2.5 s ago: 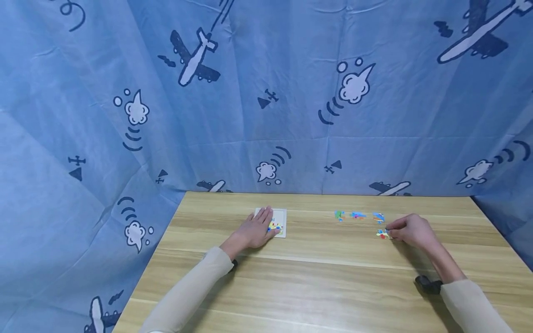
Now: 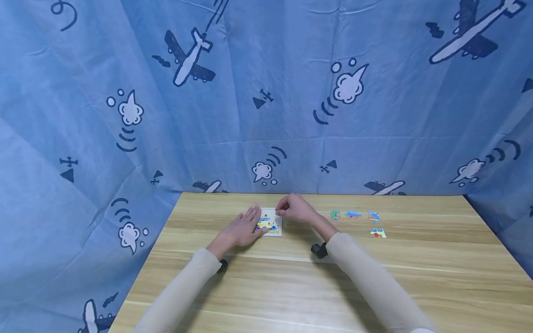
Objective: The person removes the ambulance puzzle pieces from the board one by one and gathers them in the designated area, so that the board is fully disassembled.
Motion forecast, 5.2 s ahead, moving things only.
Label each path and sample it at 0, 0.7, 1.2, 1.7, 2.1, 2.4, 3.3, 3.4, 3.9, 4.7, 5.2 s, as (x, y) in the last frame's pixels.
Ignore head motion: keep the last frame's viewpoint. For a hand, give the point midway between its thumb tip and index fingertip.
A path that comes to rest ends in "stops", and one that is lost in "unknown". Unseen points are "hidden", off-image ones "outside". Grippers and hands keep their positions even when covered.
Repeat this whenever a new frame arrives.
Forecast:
yellow puzzle piece with blue stripe and red top: (266, 222) (266, 222) (265, 222) (264, 221) (265, 219) (274, 215) (301, 215) (305, 215) (332, 216) (354, 226) (356, 227)
right hand: (286, 213) (275, 219) (275, 219) (274, 216) (276, 212) (283, 209) (312, 208) (317, 208) (343, 211) (366, 220) (368, 222)

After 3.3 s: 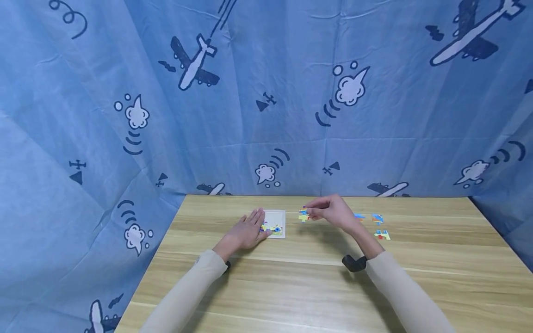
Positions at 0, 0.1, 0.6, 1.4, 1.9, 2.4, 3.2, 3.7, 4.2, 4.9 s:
yellow puzzle piece with blue stripe and red top: (304, 216) (309, 216) (335, 218) (358, 227) stops
right hand: (315, 209) (320, 209) (347, 212) (370, 222) (371, 224) (371, 223) (369, 225) (365, 220) (330, 209) (282, 219)

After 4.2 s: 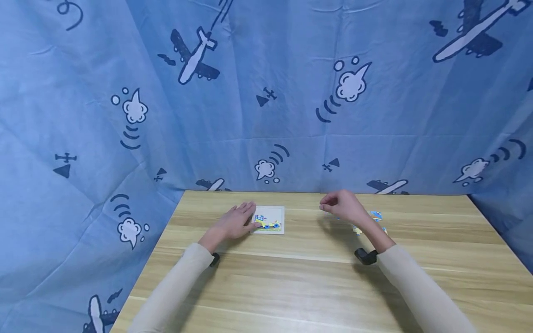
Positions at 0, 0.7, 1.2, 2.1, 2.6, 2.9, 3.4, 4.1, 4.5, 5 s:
puzzle piece with blue windshield: (260, 219) (260, 219) (260, 219) (260, 219) (261, 218) (261, 215) (275, 208) (310, 209) (326, 215) (337, 222)
right hand: (329, 207) (281, 216) (272, 218) (272, 219) (273, 216) (274, 211) (287, 206) (322, 206) (340, 212) (350, 218)

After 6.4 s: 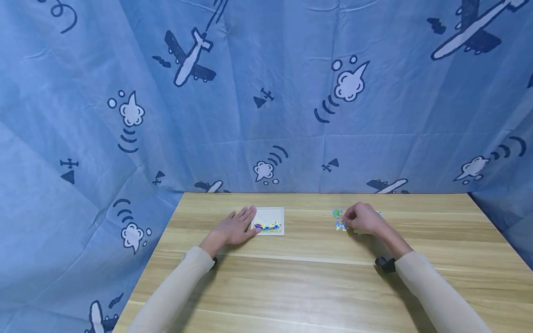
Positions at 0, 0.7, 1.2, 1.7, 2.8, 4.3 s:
right hand: (354, 225) (349, 219) (312, 218) (286, 225) (285, 230) (294, 215)

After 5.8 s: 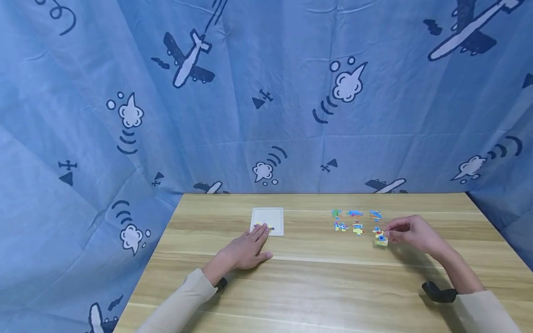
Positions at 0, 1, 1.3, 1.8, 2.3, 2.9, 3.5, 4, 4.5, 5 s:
right hand: (392, 234) (396, 239) (396, 240) (395, 239) (380, 223) (322, 211) (283, 222) (277, 227) stops

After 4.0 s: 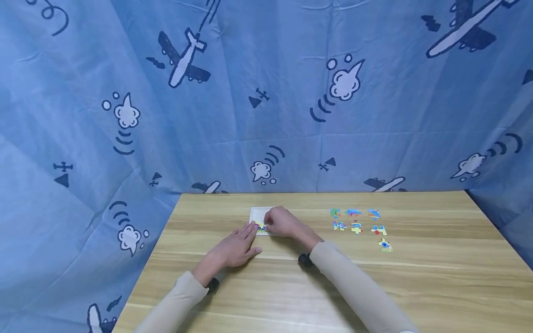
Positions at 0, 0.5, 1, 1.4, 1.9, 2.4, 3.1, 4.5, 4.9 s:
yellow edge puzzle piece with wheel and dark blue tab: (264, 228) (263, 229) (263, 228) (264, 227) (267, 223) (285, 218) (328, 221) (359, 243) (358, 244)
right hand: (275, 227) (276, 226) (276, 226) (276, 225) (281, 221) (299, 215) (344, 218) (374, 241) (372, 242)

